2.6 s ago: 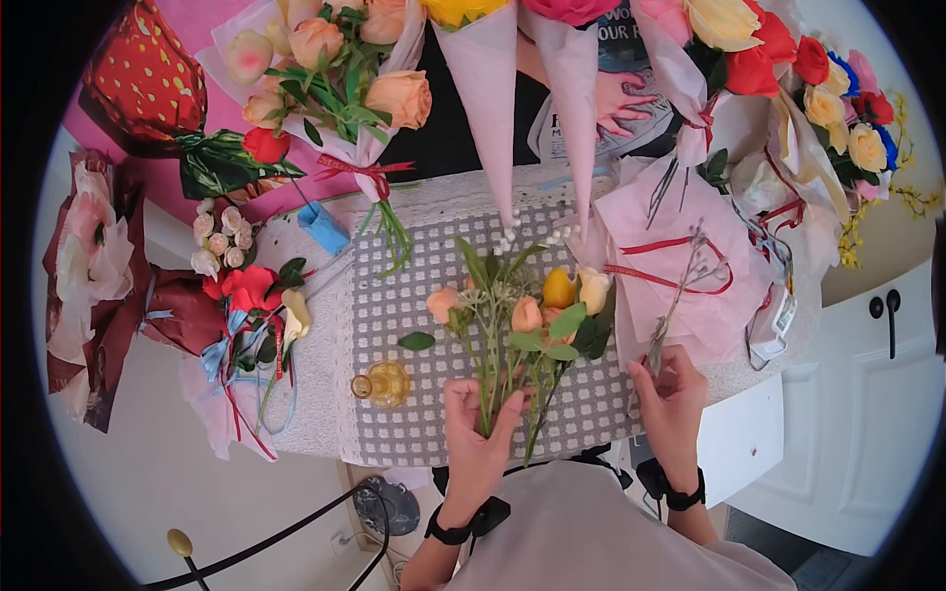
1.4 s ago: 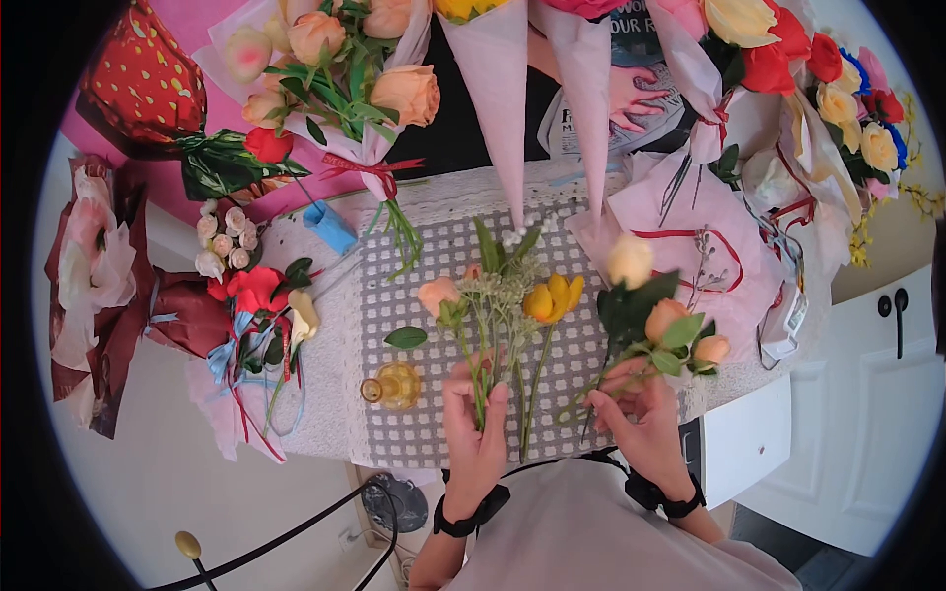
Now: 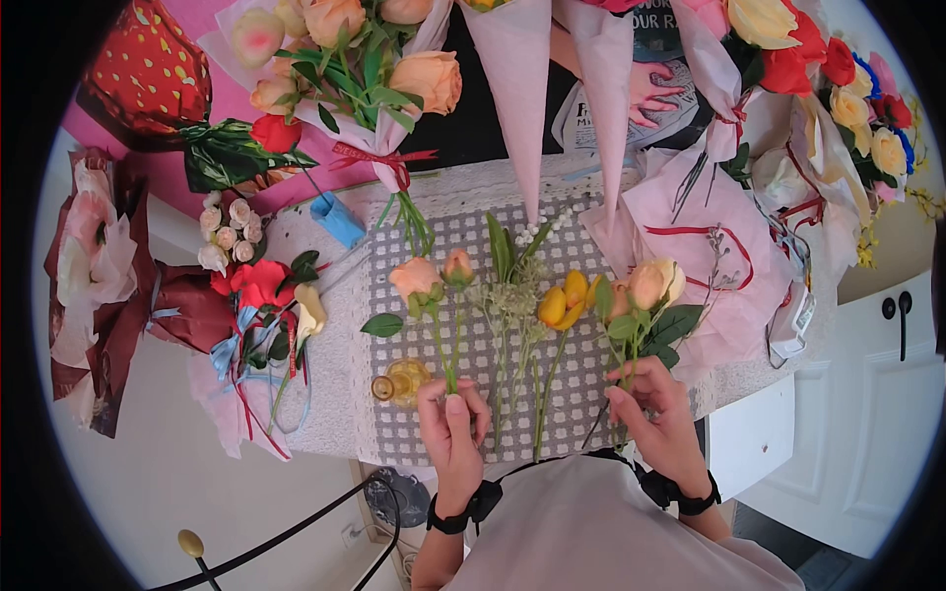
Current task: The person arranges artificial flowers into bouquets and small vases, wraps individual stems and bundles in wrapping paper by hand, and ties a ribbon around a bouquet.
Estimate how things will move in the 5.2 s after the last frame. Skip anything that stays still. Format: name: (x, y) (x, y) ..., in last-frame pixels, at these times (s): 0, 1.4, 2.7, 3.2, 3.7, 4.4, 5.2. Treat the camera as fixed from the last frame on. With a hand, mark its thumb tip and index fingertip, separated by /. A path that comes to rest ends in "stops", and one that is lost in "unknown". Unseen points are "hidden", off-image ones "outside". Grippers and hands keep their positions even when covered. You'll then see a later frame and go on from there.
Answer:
peach rose stem with two blooms: (438, 300) (376, 324) (396, 310) (394, 312) (407, 311) (395, 340) (402, 361)
peach rose stem with two blooms: (633, 303) (692, 294) (800, 190) (892, 174) (725, 237) (547, 348) (729, 291)
cream rose with dark leaves: (665, 288) (626, 305) (628, 284) (618, 291) (607, 285) stops
left hand: (453, 394)/(467, 387) (460, 393)/(471, 391) (462, 399)/(477, 399) (458, 401)/(475, 399) (467, 407)/(490, 392) (483, 407)/(492, 390) (492, 410)/(487, 400)
right hand: (612, 393)/(614, 378) (672, 391)/(651, 368) (761, 311)/(752, 253) (861, 307)/(844, 232) (712, 359)/(693, 315) (570, 414)/(613, 395) (651, 367)/(664, 380)

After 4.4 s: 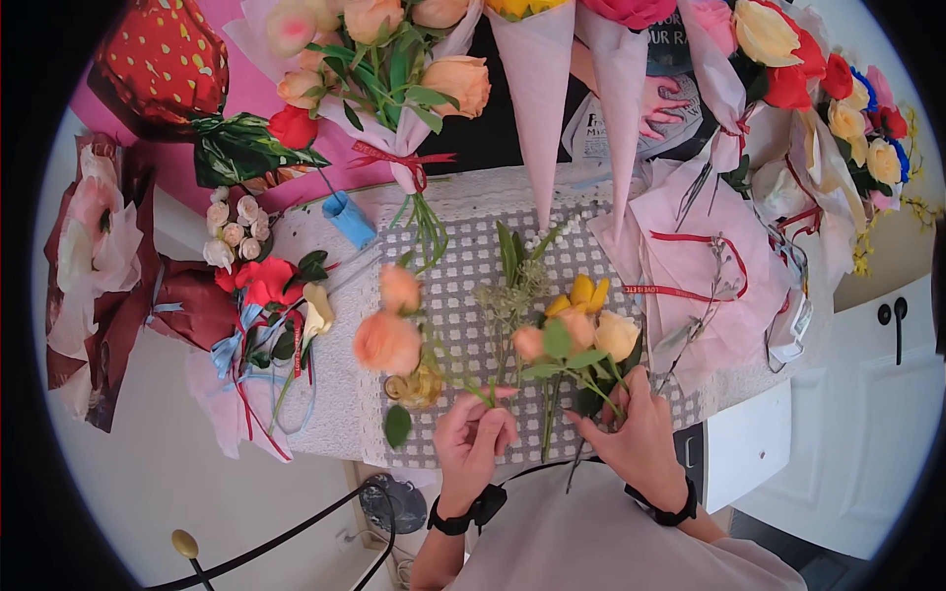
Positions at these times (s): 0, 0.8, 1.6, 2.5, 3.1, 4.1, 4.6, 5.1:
peach rose stem with two blooms: (408, 340) (415, 361) (486, 343) (544, 333) (695, 356) (688, 364) (714, 373) (711, 354)
peach rose stem with two blooms: (559, 349) (735, 292) (613, 297) (572, 306) stops
left hand: (495, 407)/(504, 390) (503, 410)/(499, 400) (476, 400)/(473, 391) (486, 428)/(509, 437) (558, 465)/(563, 438) (553, 449)/(561, 427) (561, 457)/(567, 434) (560, 458)/(575, 446)
right hand: (578, 415)/(621, 396) (660, 366)/(671, 379) (600, 396)/(616, 390) (588, 433)/(606, 387) (614, 412)/(610, 409) (618, 411)/(608, 398) (629, 422)/(624, 414) (628, 417)/(622, 411)

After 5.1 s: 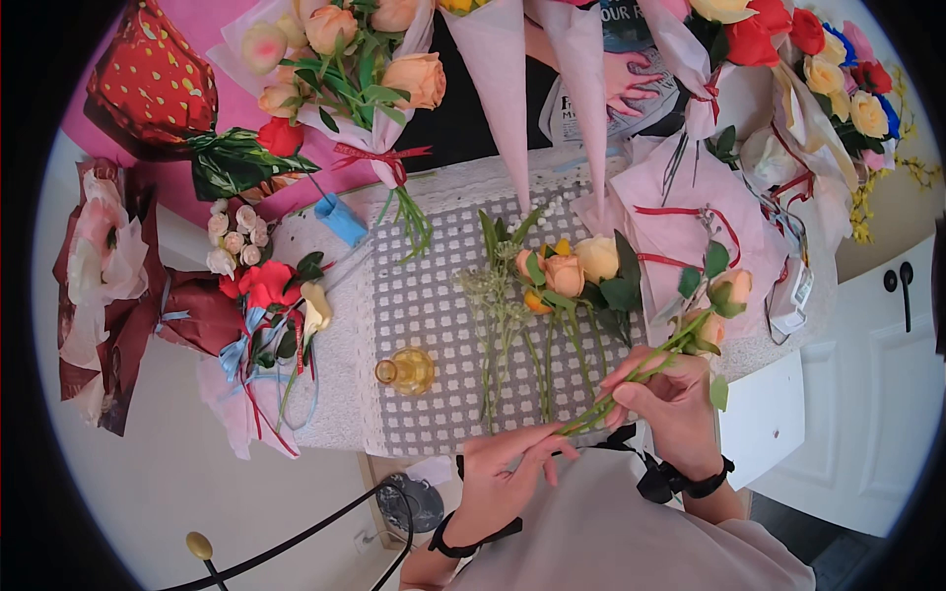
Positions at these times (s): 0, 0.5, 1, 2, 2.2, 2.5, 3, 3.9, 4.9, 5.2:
peach rose stem with two blooms: (698, 322) (715, 338) (691, 371) (602, 398) (557, 370) (391, 362) (401, 342) (385, 318) (371, 313) (371, 313)
peach rose stem with two blooms: (554, 285) (554, 285) (554, 285) (554, 285) (554, 285) (554, 285) (554, 285) (554, 285) (601, 273) (616, 256)
small amber glass vase: (408, 371) (408, 371) (408, 371) (408, 371) (408, 371) (420, 387) (425, 392) (413, 400) stops
left hand: (548, 437)/(565, 424) (559, 437)/(586, 460) (569, 433)/(577, 439) (426, 438)/(390, 425) (405, 394)/(366, 363) (429, 392)/(402, 365) (433, 394)/(409, 369) (415, 401)/(409, 378) (403, 404)/(406, 386) (386, 410)/(387, 375)
right hand: (613, 391)/(607, 384) (620, 391)/(617, 385) (582, 415)/(577, 405) (535, 414)/(534, 401) (464, 367)/(462, 359) (407, 381)/(399, 360) (411, 370)/(414, 357) (404, 397)/(398, 369) (595, 379)/(603, 375) (608, 387)/(602, 377)

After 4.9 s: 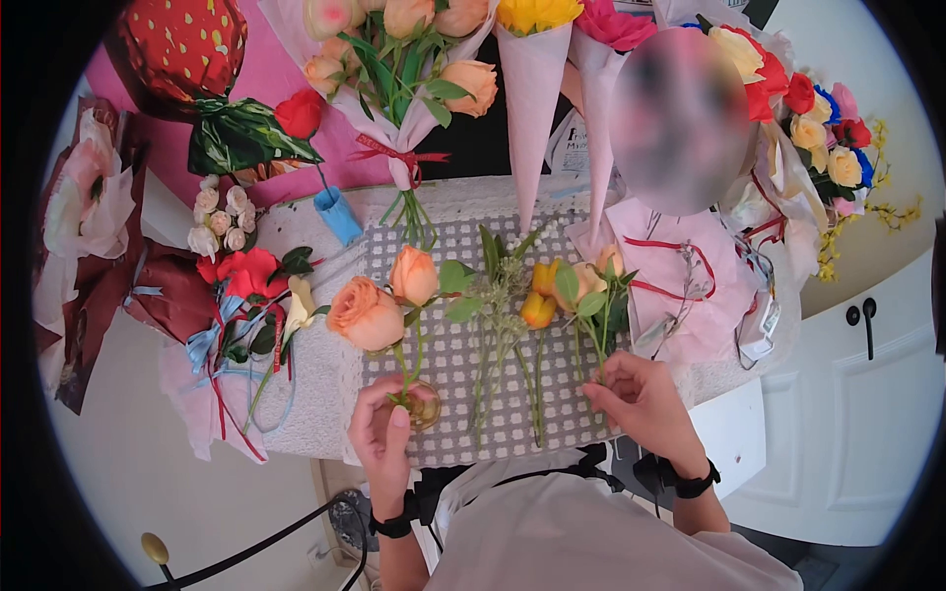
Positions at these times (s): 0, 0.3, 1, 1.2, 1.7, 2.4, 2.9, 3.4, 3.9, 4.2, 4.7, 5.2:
peach rose stem with two blooms: (395, 310) (395, 310) (395, 310) (395, 310) (395, 310) (395, 310) (395, 310) (395, 310) (387, 323) (409, 360) (384, 355) (367, 352)
peach rose stem with two blooms: (594, 294) (615, 277) (406, 453) (376, 454) (237, 450) (280, 374) (364, 371) (393, 384) (356, 408) (349, 403) (347, 421) (326, 443)
left hand: (403, 408)/(404, 390) (386, 413)/(385, 378) (490, 481)/(465, 448) (457, 482)/(445, 463) (331, 455)/(319, 431) (352, 403)/(338, 377) (384, 415)/(373, 391) (389, 428)/(381, 388) (389, 421)/(381, 399) (389, 419)/(370, 396) (386, 436)/(371, 412) (381, 436)/(364, 415)
right hand: (589, 391)/(595, 387) (609, 394)/(602, 385) (514, 492)/(496, 472) (486, 502)/(465, 481) (452, 463)/(438, 429) (436, 412)/(425, 375) (421, 409)/(402, 368) (412, 404)/(406, 387) (412, 403)/(403, 390) (412, 412)/(403, 396) (411, 415)/(390, 393) (395, 418)/(394, 401)

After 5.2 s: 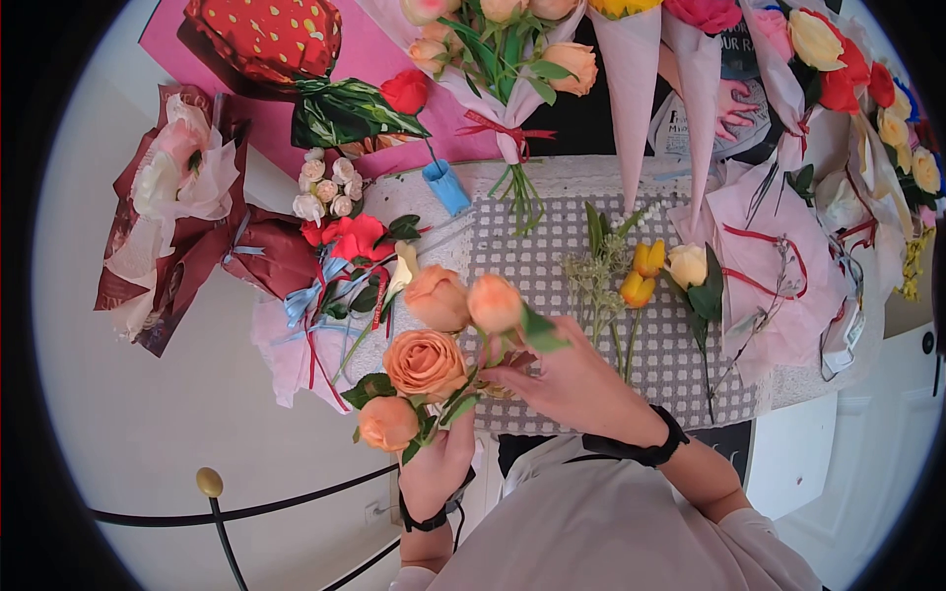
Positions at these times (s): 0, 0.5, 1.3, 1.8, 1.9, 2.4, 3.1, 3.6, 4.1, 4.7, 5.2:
peach rose stem with two blooms: (469, 310) (491, 308) (484, 300) (500, 294) (501, 293) (491, 307) (512, 291) (506, 287) (503, 290) (495, 308) (485, 260)
peach rose stem with two blooms: (414, 396) (404, 393) (395, 401) (412, 385) (432, 366) (428, 359) (445, 341) (452, 355) (469, 375) (456, 397) (436, 340)
left hand: (470, 393)/(456, 372) (463, 389)/(451, 373) (450, 410)/(453, 385) (451, 400)/(450, 377) (458, 394)/(458, 372) (476, 382)/(471, 360) (476, 375)/(455, 362) (483, 378)/(463, 359) (490, 388)/(476, 366) (486, 395)/(470, 374) (516, 373)/(512, 357)
right hand: (487, 377)/(487, 361) (494, 372)/(493, 357) (484, 373)/(478, 358) (488, 370)/(485, 359) (489, 370)/(486, 358) (486, 374)/(484, 354) (492, 365)/(490, 344) (500, 369)/(489, 351) (504, 371)/(489, 353) (499, 378)/(490, 350) (641, 373)/(649, 362)

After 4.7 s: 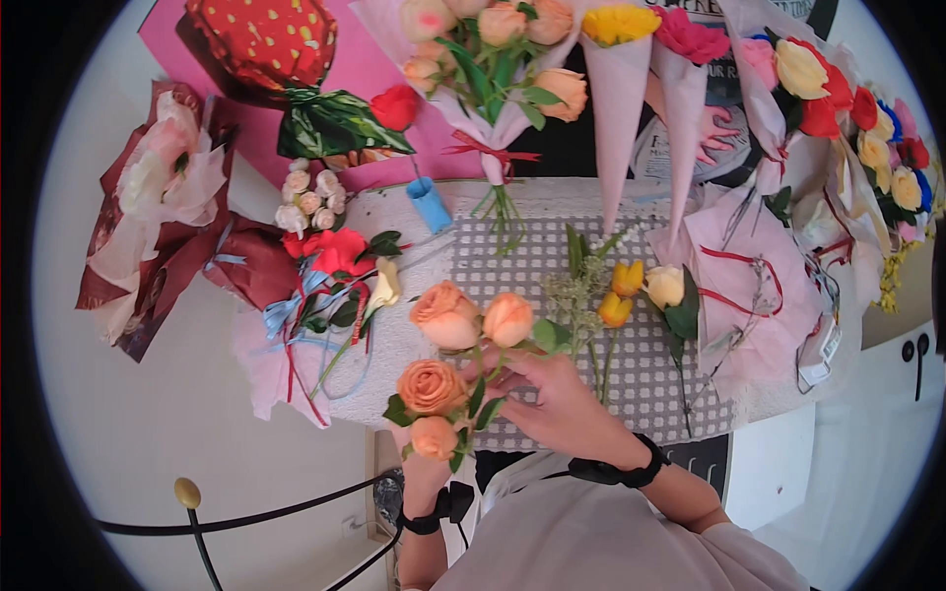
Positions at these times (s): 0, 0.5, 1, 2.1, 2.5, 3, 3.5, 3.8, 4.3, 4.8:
peach rose stem with two blooms: (476, 327) (465, 281) (458, 302) (454, 299) (457, 289) (462, 287) (487, 288) (488, 254) (497, 260) (497, 265)
peach rose stem with two blooms: (436, 414) (418, 357) (424, 396) (416, 394) (417, 381) (424, 372) (455, 379) (492, 327) (547, 322) (534, 334)
yellow tulip: (628, 278) (628, 278) (627, 278) (628, 279) (611, 283) (626, 269) (781, 330) (794, 425) (744, 429) (751, 378)
yellow-orange tulip: (615, 309) (615, 309) (618, 297) (585, 324) (585, 324) (585, 324) (585, 324) (585, 324) hidden hidden
left hand: (466, 412)/(450, 391) (496, 390)/(492, 375) (496, 394)/(488, 377) (497, 392)/(489, 377) (492, 389)/(482, 373) (491, 387)/(485, 370) (474, 400)/(471, 371) (513, 395)/(506, 370) (525, 380)/(509, 355) (522, 385)/(506, 361)
right hand: (482, 396)/(472, 368) (620, 390)/(627, 380) (566, 392)/(588, 368) (598, 395)/(624, 389) (605, 406)/(624, 411) (613, 433)/(625, 409) (602, 410)/(621, 381) (584, 418)/(591, 408) (531, 391)/(532, 376) (514, 382)/(513, 362)

